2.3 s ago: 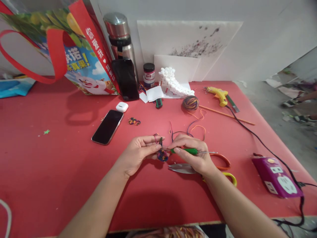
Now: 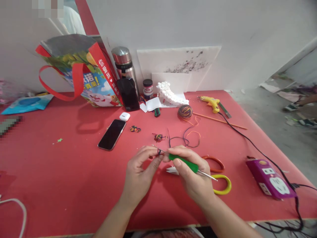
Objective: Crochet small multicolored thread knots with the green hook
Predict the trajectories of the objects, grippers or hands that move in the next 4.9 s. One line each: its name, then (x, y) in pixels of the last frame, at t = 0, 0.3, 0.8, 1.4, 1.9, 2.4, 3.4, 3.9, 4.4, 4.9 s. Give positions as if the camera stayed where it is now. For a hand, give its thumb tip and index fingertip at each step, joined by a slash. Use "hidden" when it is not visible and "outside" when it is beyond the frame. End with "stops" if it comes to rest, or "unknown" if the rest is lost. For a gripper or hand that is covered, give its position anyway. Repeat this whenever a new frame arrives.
green crochet hook: (184, 163) (188, 150) (188, 147) (187, 151) (187, 151) (187, 147) (187, 146) (195, 138) (185, 145) (188, 147)
multicolored crochet piece with trailing thread: (160, 153) (167, 167) (162, 167) (149, 159) (152, 158) (161, 169) (171, 155) (172, 158) (164, 169) (162, 167)
left hand: (163, 155)/(165, 158) (173, 164)/(171, 165) (163, 167)/(165, 158) (147, 161)/(153, 156) (152, 160)/(147, 145) (163, 173)/(158, 167) (168, 179)/(173, 171) (159, 164)/(161, 164) (169, 170)/(165, 164) (157, 161)/(163, 167)
right hand: (173, 161)/(170, 151) (180, 145)/(177, 139) (182, 140)/(179, 136) (180, 145)/(177, 140) (181, 146)/(179, 140) (180, 141)/(178, 137) (182, 139)/(179, 136) (200, 132)/(197, 131) (185, 141)/(179, 136) (185, 144)/(180, 138)

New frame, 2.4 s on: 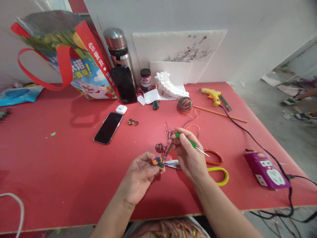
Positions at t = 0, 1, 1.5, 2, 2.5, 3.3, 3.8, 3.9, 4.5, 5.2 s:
green crochet hook: (186, 140) (186, 140) (195, 131) (184, 138) (187, 141) (177, 144) (173, 141) (172, 142) (175, 145) (175, 144)
multicolored crochet piece with trailing thread: (159, 163) (169, 149) (171, 152) (162, 164) (159, 161) (160, 146) (160, 143) (160, 147) (162, 149) (159, 148)
left hand: (161, 167)/(155, 161) (166, 173)/(171, 165) (156, 158)/(159, 158) (167, 164)/(163, 158) (155, 156)/(160, 161) (161, 139)/(156, 146) (162, 146)/(157, 142) (163, 148)/(157, 143) (164, 153)/(158, 147) (162, 150)/(156, 148)
right hand: (179, 134)/(177, 130) (181, 132)/(178, 130) (201, 125)/(197, 123) (184, 134)/(178, 130) (184, 137)/(179, 132) (164, 145)/(167, 134) (162, 146)/(163, 136) (161, 148)/(162, 137) (160, 151)/(164, 139) (162, 147)/(164, 137)

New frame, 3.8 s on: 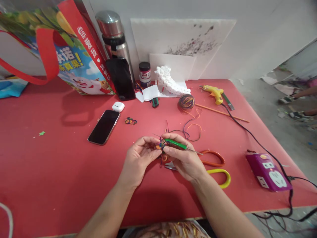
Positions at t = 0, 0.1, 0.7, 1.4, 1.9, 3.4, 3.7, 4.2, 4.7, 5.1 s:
green crochet hook: (176, 144) (174, 144) (178, 148) (178, 146) (180, 147) (198, 141) (201, 140) stops
multicolored crochet piece with trailing thread: (161, 145) (161, 150) (163, 152) (160, 150) (161, 152) (156, 156) (155, 155) (166, 158) stops
left hand: (164, 149)/(158, 144) (165, 152)/(157, 146) (166, 157)/(159, 150) (164, 154)/(157, 151) (167, 155)/(161, 153) (158, 158)/(159, 156) (157, 155)/(157, 153) (170, 159)/(166, 160) (169, 158)/(166, 157) (169, 158)/(168, 158)
right hand: (164, 149)/(164, 137) (163, 151)/(163, 139) (162, 155)/(165, 140) (164, 150)/(166, 138) (166, 147)/(168, 139) (188, 133)/(185, 129) (192, 132)/(187, 131) (192, 132)/(187, 131) (194, 130)/(190, 129) (194, 130)/(189, 130)

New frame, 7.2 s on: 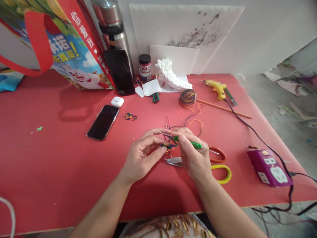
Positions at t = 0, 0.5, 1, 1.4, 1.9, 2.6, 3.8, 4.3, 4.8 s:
green crochet hook: (188, 142) (186, 143) (182, 144) (184, 144) (185, 143) (182, 143) (176, 129) (174, 129) (179, 137)
multicolored crochet piece with trailing thread: (166, 146) (164, 145) (162, 145) (161, 144) (163, 145) (155, 145) (161, 150) (159, 152) (159, 156)
left hand: (167, 148)/(172, 147) (165, 145)/(162, 145) (165, 145)/(161, 146) (162, 143)/(157, 142) (164, 143)/(158, 139) (164, 143)/(160, 144) (167, 143)/(164, 145) (164, 146)/(162, 145) (166, 149)/(163, 152)
right hand: (179, 138)/(173, 135) (178, 138)/(172, 136) (171, 141)/(166, 137) (173, 140)/(167, 136) (175, 139)/(168, 135) (171, 140)/(165, 136) (165, 141)/(169, 144) (168, 138)/(169, 144) (171, 141)/(171, 137)

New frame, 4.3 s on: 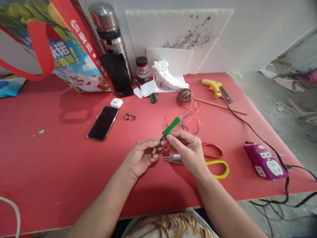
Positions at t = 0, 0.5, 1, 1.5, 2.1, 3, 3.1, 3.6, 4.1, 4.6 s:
green crochet hook: (171, 126) (175, 134) (185, 144) (185, 145) (184, 144) (186, 143) stops
multicolored crochet piece with trailing thread: (157, 149) (157, 152) (162, 151) (157, 146) (159, 144) (162, 149) (161, 150) (163, 149) (160, 144) (155, 143)
left hand: (162, 143)/(161, 143) (164, 145)/(162, 149) (164, 147)/(161, 145) (165, 146)/(158, 142) (164, 147)/(154, 129) (164, 143)/(161, 145) (165, 143)/(162, 145) (168, 146)/(164, 144) (168, 147)/(162, 145) (165, 144)/(160, 145)
right hand: (166, 136)/(167, 141) (169, 138)/(168, 134) (168, 141)/(166, 141) (167, 142)/(165, 141) (165, 144)/(168, 140) (167, 140)/(170, 137) (168, 140)/(171, 137) (168, 140)/(171, 137) (170, 140)/(172, 136) (175, 136)/(170, 138)

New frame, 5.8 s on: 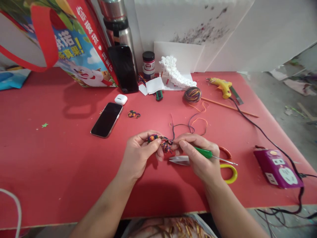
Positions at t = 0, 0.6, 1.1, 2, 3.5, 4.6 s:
green crochet hook: (198, 151) (198, 151) (196, 152) (186, 152) (204, 149) (204, 149)
multicolored crochet piece with trailing thread: (154, 139) (155, 139) (156, 140) (156, 137) (175, 159) (171, 144)
left hand: (163, 140)/(163, 139) (165, 140)/(164, 142) (164, 140)/(164, 142) (164, 137)/(165, 138) (178, 142)/(169, 148) (176, 134)/(168, 141)
right hand: (179, 142)/(175, 144) (177, 142)/(174, 144) (177, 143)/(171, 146) (172, 143)/(172, 137) (192, 140)/(184, 149) (187, 137)/(181, 142)

